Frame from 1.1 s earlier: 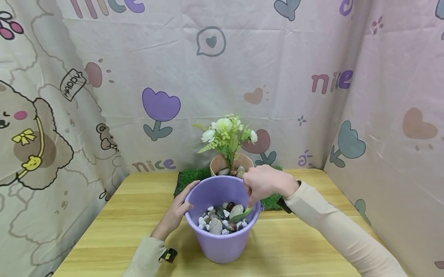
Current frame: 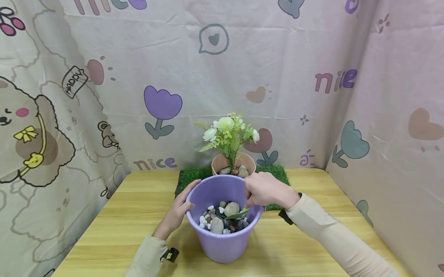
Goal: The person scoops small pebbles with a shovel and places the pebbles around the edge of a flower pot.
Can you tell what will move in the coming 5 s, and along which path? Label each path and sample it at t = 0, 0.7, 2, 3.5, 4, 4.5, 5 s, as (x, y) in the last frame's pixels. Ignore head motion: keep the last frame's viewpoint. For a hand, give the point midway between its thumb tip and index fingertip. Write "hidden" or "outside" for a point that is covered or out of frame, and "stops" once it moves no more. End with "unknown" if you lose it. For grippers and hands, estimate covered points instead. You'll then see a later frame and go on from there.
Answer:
green shovel with orange handle: (241, 213) (239, 208) (234, 195) (235, 193) (236, 192) (237, 190) (244, 179)
large beige oval pebble: (232, 209) (232, 205) (215, 190) (215, 185) (216, 184) (218, 182) (225, 170)
right hand: (245, 209) (245, 208) (238, 198) (239, 197) (240, 197) (242, 194) (249, 182)

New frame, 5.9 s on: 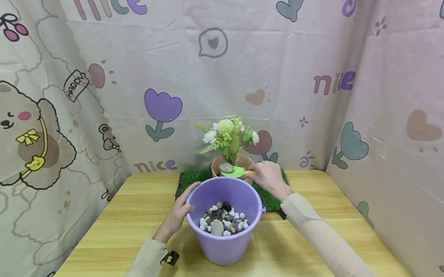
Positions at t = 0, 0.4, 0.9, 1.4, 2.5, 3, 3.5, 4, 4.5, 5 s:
green shovel with orange handle: (242, 172) (238, 174) (238, 174) (240, 173) (240, 174) (240, 184) (236, 195) (236, 204) (239, 208) (235, 206)
right hand: (242, 175) (237, 175) (238, 176) (240, 176) (243, 180) (245, 190) (241, 198) (240, 203) (242, 207) (238, 203)

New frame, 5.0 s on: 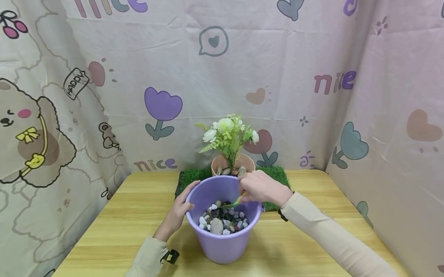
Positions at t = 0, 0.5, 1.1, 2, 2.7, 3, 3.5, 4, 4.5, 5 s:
green shovel with orange handle: (234, 205) (233, 202) (234, 199) (235, 195) (233, 192) (233, 192) (233, 191) (232, 191) (236, 191) (247, 177)
dark red glossy pebble: (226, 204) (225, 200) (222, 197) (219, 193) (215, 187) (215, 187) (217, 189) (217, 190) (222, 189) (234, 174)
small gray-green pebble: (219, 203) (218, 201) (215, 197) (212, 195) (208, 187) (208, 188) (208, 188) (207, 188) (214, 186) (226, 170)
right hand: (238, 203) (237, 202) (237, 201) (238, 197) (238, 195) (238, 195) (240, 193) (240, 193) (243, 193) (254, 181)

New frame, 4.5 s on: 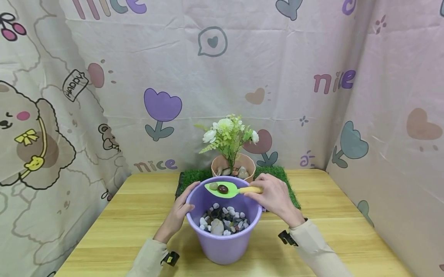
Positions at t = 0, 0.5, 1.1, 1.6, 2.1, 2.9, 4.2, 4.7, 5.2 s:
green shovel with orange handle: (236, 191) (247, 178) (246, 176) (247, 176) (246, 177) (241, 186) (245, 206) (238, 217) (225, 213)
dark red glossy pebble: (223, 189) (234, 174) (236, 172) (246, 171) hidden hidden hidden hidden hidden
small gray-green pebble: (214, 186) (226, 171) (228, 169) hidden hidden hidden hidden hidden hidden
large flat pale gray pebble: (217, 227) (217, 227) (217, 227) (217, 227) (217, 227) (217, 227) (217, 227) (213, 229) (204, 217)
right hand: (243, 193) (254, 181) (253, 179) (252, 181) (251, 182) (248, 192) (249, 206) (241, 215) (228, 212)

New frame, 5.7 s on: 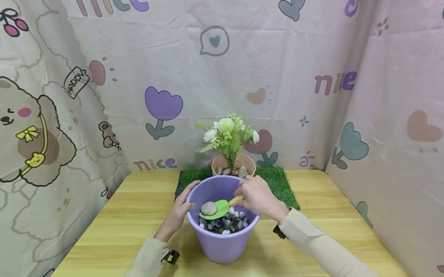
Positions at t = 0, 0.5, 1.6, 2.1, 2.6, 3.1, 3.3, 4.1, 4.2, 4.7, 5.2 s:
green shovel with orange handle: (227, 205) (231, 195) (232, 193) (232, 192) (234, 193) (243, 183) (245, 178) (251, 176) (251, 176) (251, 174) (249, 178)
large flat pale gray pebble: (209, 209) (210, 195) (211, 188) (212, 187) (215, 189) (223, 178) (226, 172) (238, 168) (241, 168) hidden hidden
right hand: (229, 204) (235, 197) (239, 195) (239, 194) (242, 195) (249, 187) (252, 183) stops

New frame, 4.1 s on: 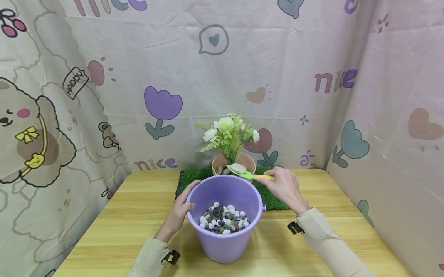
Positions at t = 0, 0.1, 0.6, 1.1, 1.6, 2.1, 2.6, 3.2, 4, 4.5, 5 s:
green shovel with orange handle: (251, 175) (251, 175) (251, 174) (249, 177) (246, 181) (241, 192) (240, 206) (238, 211) (236, 204) (234, 205) (232, 210)
right hand: (256, 179) (256, 179) (257, 178) (256, 181) (252, 186) (247, 195) (245, 206) (246, 209) (237, 204) (236, 206) (234, 212)

